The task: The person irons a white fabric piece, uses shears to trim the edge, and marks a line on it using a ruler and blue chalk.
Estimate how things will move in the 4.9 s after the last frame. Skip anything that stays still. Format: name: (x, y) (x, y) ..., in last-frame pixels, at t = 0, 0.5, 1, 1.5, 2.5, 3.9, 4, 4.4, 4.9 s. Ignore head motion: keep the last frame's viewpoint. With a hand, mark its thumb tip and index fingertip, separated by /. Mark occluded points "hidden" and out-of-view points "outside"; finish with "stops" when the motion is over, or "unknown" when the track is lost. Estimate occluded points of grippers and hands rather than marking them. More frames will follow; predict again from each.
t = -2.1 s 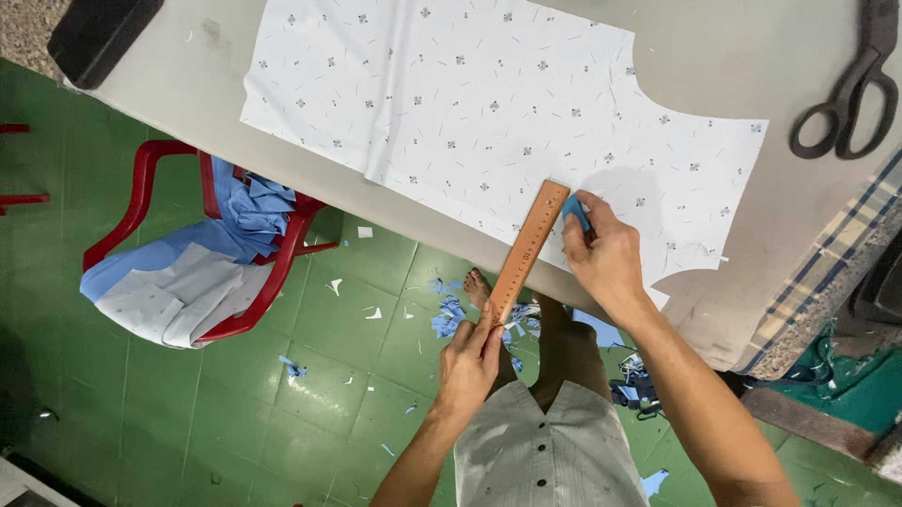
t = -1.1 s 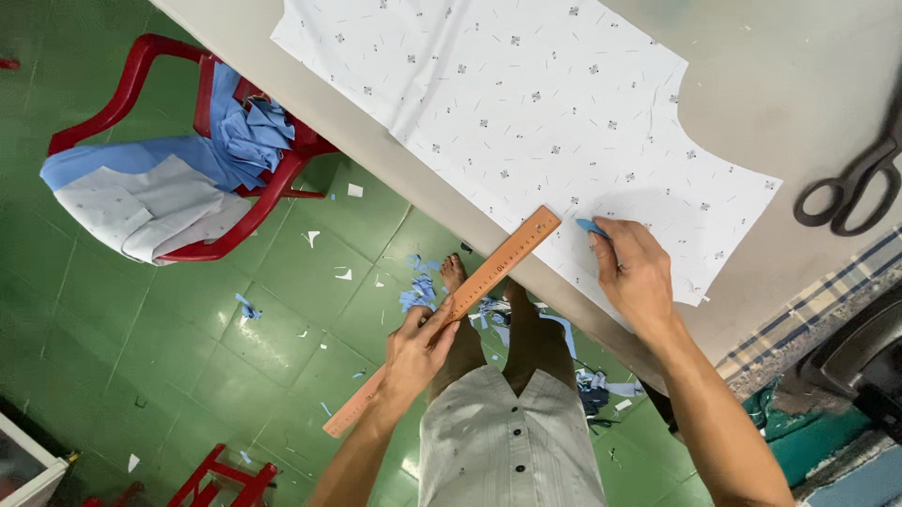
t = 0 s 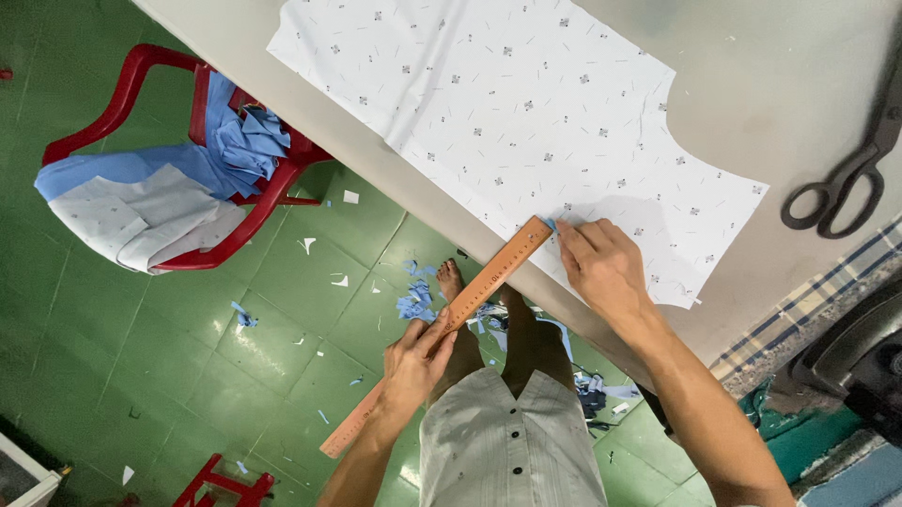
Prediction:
wooden ruler: (438, 334) (488, 272) (493, 266) (492, 267) (485, 266) (242, 26) (232, 22) (398, 189) (355, 225)
blue tailor's chalk: (552, 224) (713, 225) (737, 226) (741, 226) (756, 229) (646, 192) (645, 194) (648, 205) (653, 198)
left hand: (451, 335)/(449, 311) (498, 280)/(495, 251) (500, 274)/(497, 246) (504, 275)/(503, 245) (494, 273)/(491, 245) (248, 41)/(233, 17) (248, 24)/(226, 8) (435, 192)/(436, 167) (368, 230)/(352, 207)
right hand: (566, 237)/(560, 231) (713, 237)/(727, 222) (737, 239)/(751, 228) (740, 236)/(754, 225) (758, 243)/(776, 226) (649, 191)/(649, 195) (648, 193)/(650, 197) (650, 205)/(649, 209) (662, 199)/(655, 199)

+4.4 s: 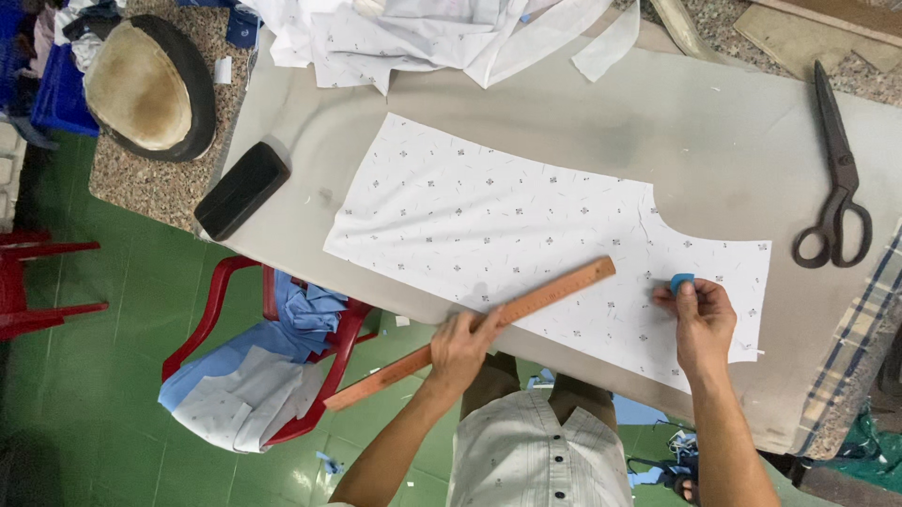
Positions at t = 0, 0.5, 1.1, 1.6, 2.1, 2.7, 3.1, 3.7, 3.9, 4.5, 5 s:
wooden ruler: (472, 331) (443, 369) (505, 390) (553, 389) (563, 376) (569, 370) (565, 373) (564, 372) (562, 374) (558, 371) (570, 307)
blue tailor's chalk: (682, 283) (684, 280) (673, 178) (666, 160) (689, 129) (724, 147) (779, 252) (780, 251) (778, 249) (769, 248) (776, 246)
left hand: (501, 323)/(498, 306) (455, 370)/(439, 356) (521, 388)/(503, 370) (567, 387)/(557, 367) (578, 373)/(565, 352) (585, 369)/(569, 344) (585, 370)/(571, 346) (582, 368)/(568, 344) (582, 368)/(569, 344) (577, 365)/(564, 344) (590, 329)/(558, 305)
right hand: (684, 284)/(684, 285) (692, 281)/(686, 279) (676, 179)/(679, 176) (669, 162)/(672, 155) (693, 129)/(698, 131) (734, 148)/(736, 150) (787, 252)/(791, 249) (787, 253)/(793, 250) (789, 253)/(793, 249) (778, 252)/(780, 248) (784, 253)/(785, 246)

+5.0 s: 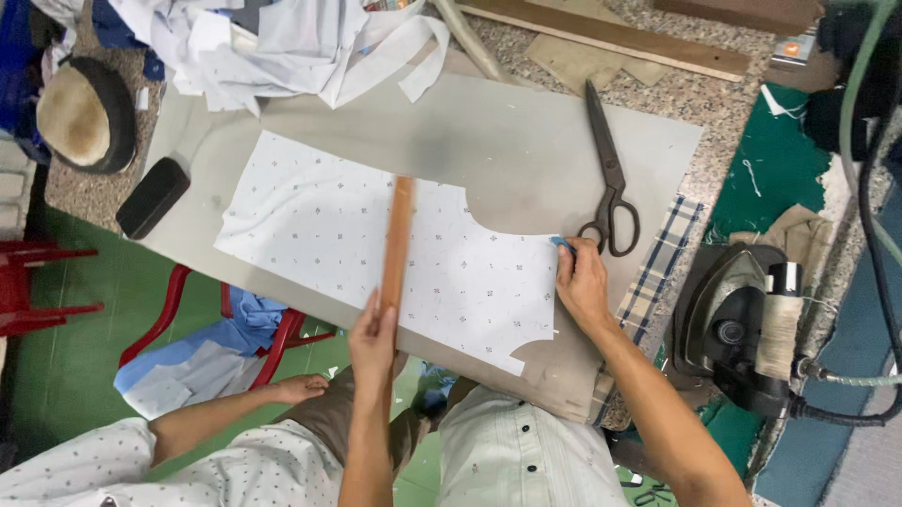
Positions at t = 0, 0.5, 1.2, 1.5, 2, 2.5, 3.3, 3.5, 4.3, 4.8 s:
wooden ruler: (390, 293) (437, 140) (456, 136) stops
blue tailor's chalk: (561, 242) (601, 256) (537, 185) stops
white patterned shirt front panel: (383, 249) (383, 249) (383, 249) (405, 251) (367, 234) (378, 154) (384, 237) stops
left hand: (393, 310)/(373, 290) (415, 134)/(414, 142) (291, 245)/(291, 242) (274, 297)/(273, 275) (198, 217)/(200, 206) (145, 177)/(140, 158) (224, 256)/(223, 244) (214, 269)/(220, 254) (298, 196)/(298, 177) (441, 141)/(453, 123)
right hand: (564, 248)/(567, 242) (600, 262)/(604, 251) (508, 314)/(507, 298) (489, 375)/(483, 349) (493, 287)/(496, 279) (435, 256)/(434, 255) (456, 343)/(455, 328) (450, 347)/(458, 328) (523, 225)/(523, 212) (534, 201)/(542, 186)

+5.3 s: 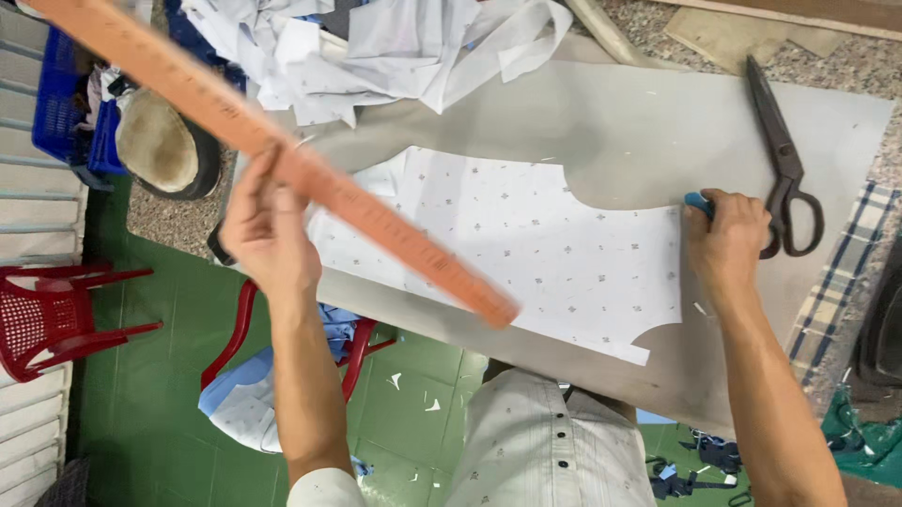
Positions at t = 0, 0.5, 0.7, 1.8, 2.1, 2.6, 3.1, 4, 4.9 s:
wooden ruler: (275, 148) (405, 349) (485, 420) (497, 431) (447, 415) (447, 411) (447, 411) (497, 342) (527, 322)
blue tailor's chalk: (698, 203) (628, 254) (633, 280) (590, 286) (528, 290) (489, 293) (483, 293) (709, 274) (573, 309)
left hand: (290, 182)/(269, 155) (417, 358)/(400, 334) (501, 404)/(492, 384) (514, 415)/(502, 396) (462, 400)/(449, 382) (459, 396)/(448, 377) (460, 395)/(449, 376) (465, 330)/(470, 337) (492, 310)/(492, 317)
right hand: (694, 210)/(704, 195) (621, 259)/(626, 254) (628, 284)/(631, 274) (588, 293)/(588, 280) (531, 294)/(527, 286) (498, 295)/(490, 286) (493, 295)/(484, 287) (705, 285)/(711, 273) (585, 320)/(576, 306)

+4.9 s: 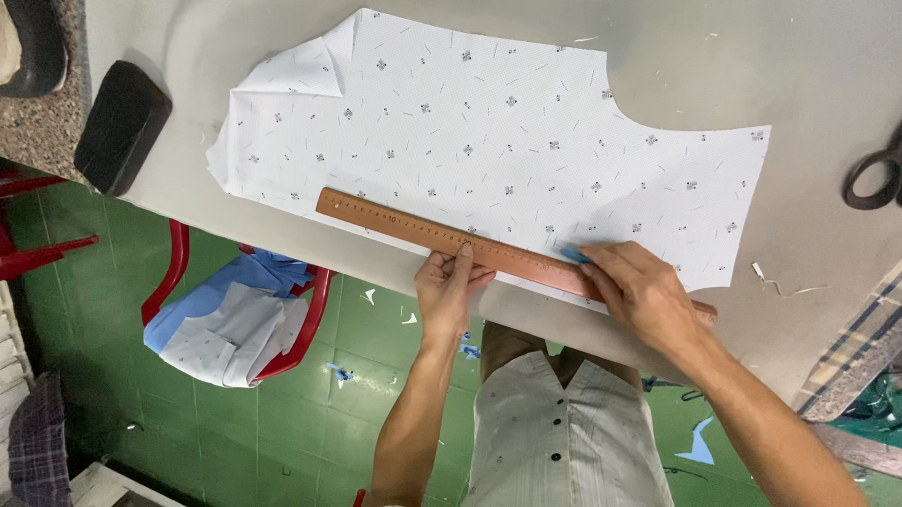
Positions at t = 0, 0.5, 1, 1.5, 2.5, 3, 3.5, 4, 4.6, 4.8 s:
wooden ruler: (510, 259) (513, 262) (513, 263) (510, 258) outside outside stops
blue tailor's chalk: (574, 253) (551, 253) (551, 255) (447, 225) (756, 26) outside stops
white patterned shirt front panel: (486, 158) (486, 158) (486, 158) (486, 158) (486, 158) (478, 153) (326, 205) (228, 408) (172, 383) (150, 381)
left hand: (466, 247)/(466, 254) (467, 248)/(468, 254) (465, 249)/(467, 254) (465, 247)/(468, 251) outside (401, 273)/(392, 224) (212, 265)/(211, 258) (201, 469)/(207, 471) (155, 421)/(153, 419) (167, 371)/(157, 368)
right hand: (587, 266)/(577, 249) (570, 266)/(561, 258) (568, 271)/(561, 264) (461, 232)/(458, 232) (760, 62)/(824, 21) (593, 288)/(591, 278) (493, 287)/(484, 270) (263, 321)/(275, 321) (168, 286)/(156, 272) (200, 311)/(199, 293)

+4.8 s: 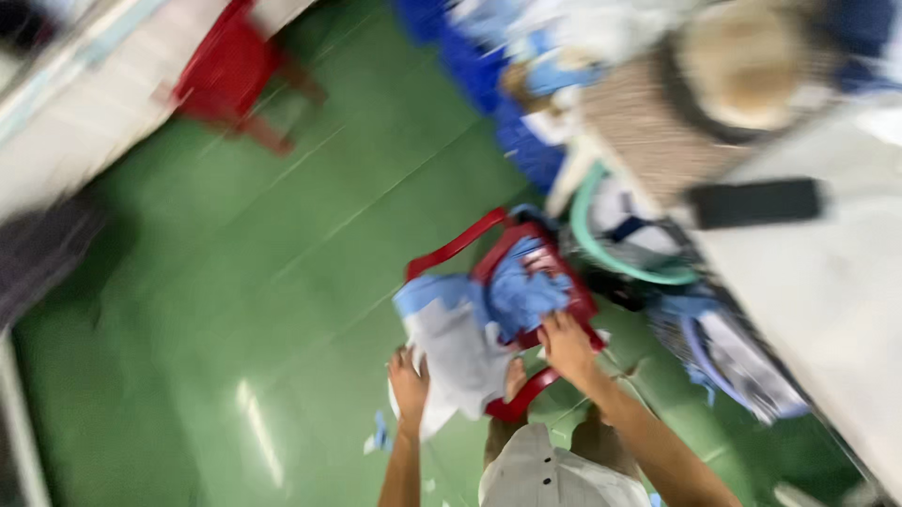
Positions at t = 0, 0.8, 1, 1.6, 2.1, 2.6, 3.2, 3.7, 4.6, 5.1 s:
white patterned shirt front panel: (454, 359) hidden hidden (770, 369) hidden hidden hidden hidden hidden hidden
left hand: (426, 354)/(414, 343) outside outside outside outside outside outside outside outside (896, 408)/(890, 369)
right hand: (536, 330)/(541, 315) outside outside outside outside outside outside outside outside outside

